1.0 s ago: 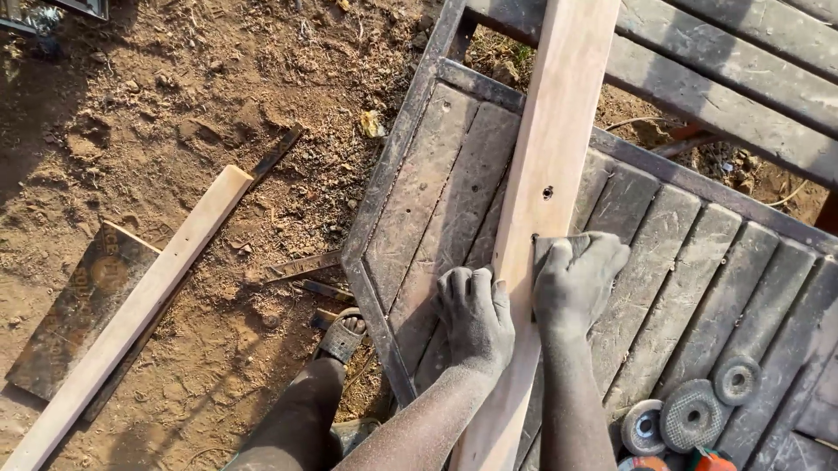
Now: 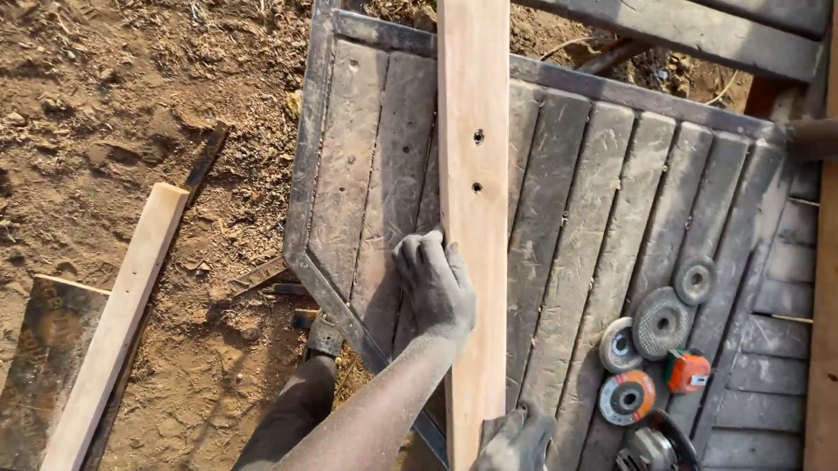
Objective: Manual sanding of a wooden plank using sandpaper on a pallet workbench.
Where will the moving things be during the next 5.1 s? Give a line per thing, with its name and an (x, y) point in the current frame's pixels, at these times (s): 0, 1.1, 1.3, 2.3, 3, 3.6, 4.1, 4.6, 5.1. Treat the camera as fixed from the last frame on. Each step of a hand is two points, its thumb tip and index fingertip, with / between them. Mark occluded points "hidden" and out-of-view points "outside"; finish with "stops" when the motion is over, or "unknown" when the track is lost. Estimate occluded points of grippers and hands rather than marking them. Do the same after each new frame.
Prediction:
pale wooden plank with two holes: (475, 170) (477, 175) (478, 167) (451, 165) (458, 154) (481, 188) (478, 182) (484, 169) (482, 169)
dark sandpaper piece: (504, 438) (494, 338) (483, 406) (468, 246) (500, 307) (487, 464) (477, 418) (480, 443) (480, 447)
left hand: (450, 243)/(445, 240) (436, 192)/(438, 196) outside (418, 45)/(422, 61) (455, 42)/(457, 82) (468, 143)/(439, 131) (475, 143)/(442, 123) stops
right hand: (533, 370)/(543, 365) (510, 318)/(529, 309) (496, 388)/(518, 375) (474, 202)/(510, 178) (512, 271)/(536, 250) (499, 442)/(525, 432) (495, 378)/(513, 387) (494, 425)/(511, 440) (498, 428)/(511, 444)

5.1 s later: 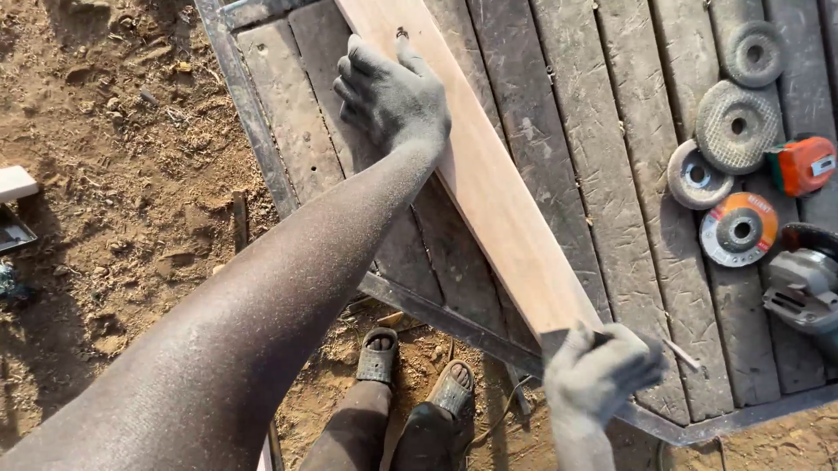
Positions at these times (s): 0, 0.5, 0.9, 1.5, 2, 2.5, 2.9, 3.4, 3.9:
pale wooden plank with two holes: (426, 68) (429, 66) (423, 61) (417, 59) (414, 61) (418, 59) (419, 66) (400, 52) (406, 37)
dark sandpaper piece: (574, 351) (515, 236) (513, 222) (516, 221) (500, 196) (491, 148) (506, 204) (483, 174) (426, 77)
left hand: (400, 40)/(357, 44) (402, 40)/(356, 42) (400, 38)/(352, 40) (397, 38)/(351, 38) (401, 45)/(354, 41) (398, 43)/(357, 41) (382, 51)/(364, 52) (346, 43)/(346, 48) (331, 21)/(326, 8)
right hand: (583, 323)/(607, 334) (511, 189)/(540, 192) (514, 175)/(532, 179) (521, 168)/(536, 179) (501, 144)/(520, 153) (474, 79)/(489, 83) (491, 169)/(528, 134) (468, 137)/(489, 99) (403, 27)/outside

